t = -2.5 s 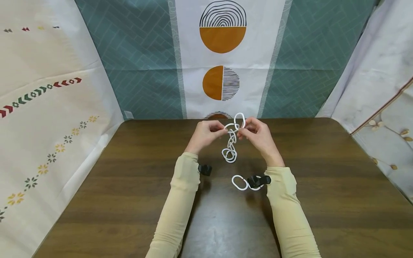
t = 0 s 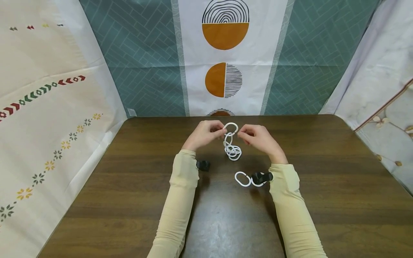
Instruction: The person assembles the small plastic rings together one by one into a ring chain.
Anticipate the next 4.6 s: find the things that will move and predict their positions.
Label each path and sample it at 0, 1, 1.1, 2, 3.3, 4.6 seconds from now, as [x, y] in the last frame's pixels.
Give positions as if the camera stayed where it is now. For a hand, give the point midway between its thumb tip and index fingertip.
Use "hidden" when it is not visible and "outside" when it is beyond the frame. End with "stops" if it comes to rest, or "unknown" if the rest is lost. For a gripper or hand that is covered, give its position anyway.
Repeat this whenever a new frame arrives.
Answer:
white plastic ring: [230, 129] [225, 126] [225, 126] [228, 131] [231, 130] [234, 138]
white plastic ring: [243, 179] [240, 178] [233, 173] [238, 138] [244, 125] [244, 129]
left hand: [224, 132] [220, 130] [219, 130] [223, 132] [226, 135] [227, 143]
right hand: [237, 137] [238, 172] [235, 169] [242, 138] [245, 130] [246, 130]

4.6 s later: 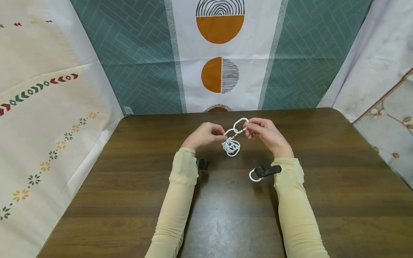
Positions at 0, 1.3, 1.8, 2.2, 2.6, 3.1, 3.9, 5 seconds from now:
white plastic ring: [241, 125] [229, 134] [227, 133] [227, 134] [226, 132] [223, 131] [225, 131] [228, 137]
white plastic ring: [256, 175] [256, 175] [256, 175] [259, 176] [241, 145] [230, 140] [232, 138] [233, 128]
left hand: [224, 139] [223, 138] [221, 137] [221, 138] [220, 136] [218, 132] [221, 132] [218, 134]
right hand: [243, 126] [235, 142] [252, 176] [253, 177] [242, 143] [234, 138] [234, 136] [236, 132]

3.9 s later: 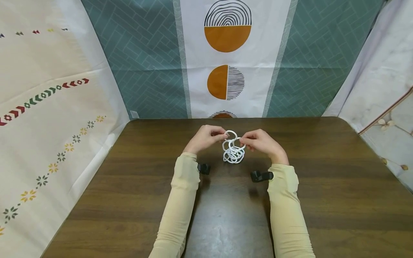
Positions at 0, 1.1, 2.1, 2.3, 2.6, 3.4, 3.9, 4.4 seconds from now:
white plastic ring chain: [234, 153] [234, 153] [231, 155] [227, 163] [232, 152] stops
white plastic ring: [230, 137] [233, 143] [222, 150] [222, 149] [221, 148] [221, 149] [221, 146] [225, 146]
white plastic ring: [237, 144] [238, 135] [219, 141] [218, 140] [218, 140] [218, 142] [220, 138] [227, 139]
white plastic ring: hidden hidden [193, 168] [193, 168] [193, 168] [211, 170] [221, 136] [230, 128]
left hand: [226, 138] [223, 140] [212, 142] [210, 141] [210, 141] [210, 142] [213, 138] [221, 139]
right hand: [239, 143] [241, 138] [223, 144] [215, 160] [201, 175] [214, 175] [226, 137] [233, 131]

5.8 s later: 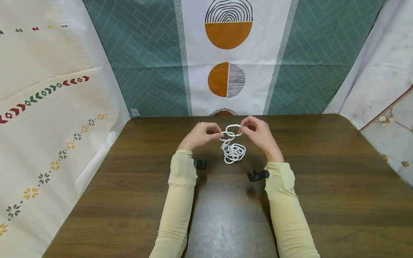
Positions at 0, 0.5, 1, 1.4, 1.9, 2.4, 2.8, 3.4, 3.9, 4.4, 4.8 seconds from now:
white plastic ring chain: [234, 150] [232, 153] [231, 152] [229, 150] [229, 149] [241, 144] [244, 140] [236, 146] [231, 143] [231, 137] [235, 143]
white plastic ring: hidden hidden hidden hidden hidden [231, 143] [235, 139] [222, 145] [215, 140] [218, 134] [218, 143]
white plastic ring: [226, 144] [223, 146] [221, 149] [219, 150] [217, 143] [222, 139] [224, 135] [214, 141] [205, 136] [207, 131] [205, 142]
white plastic ring: [226, 136] [224, 142] [222, 148] [216, 142] [210, 134] [214, 131] [214, 128] [208, 133] [196, 128] [195, 126] [194, 138]
white plastic ring: [234, 130] [228, 135] [223, 137] [216, 130] [205, 122] [206, 122] [205, 121] [201, 123] [188, 120] [184, 119] [186, 132]
left hand: [221, 136] [225, 138] [221, 134] [212, 129] [201, 121] [202, 121] [200, 120] [197, 121] [183, 118] [178, 118] [182, 130]
right hand: [239, 127] [227, 135] [240, 142] [244, 148] [251, 146] [276, 135] [287, 132] [273, 139] [279, 143] [285, 143] [284, 144]

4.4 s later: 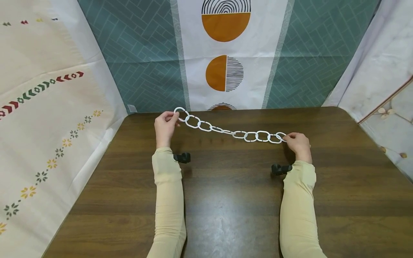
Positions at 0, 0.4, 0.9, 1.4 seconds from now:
white plastic ring chain: [230, 133] [233, 138] [237, 139] [238, 139]
white plastic ring: [217, 130] [216, 139] [221, 140] [222, 140]
white plastic ring: [205, 126] [204, 137] [209, 140] [210, 140]
white plastic ring: [193, 122] [193, 134] [197, 139] [199, 139]
white plastic ring: [181, 115] [184, 128] [187, 138] [187, 138]
left hand: [176, 114] [180, 126] [182, 137] [180, 137]
right hand: [284, 137] [283, 139] [289, 140] [293, 135]

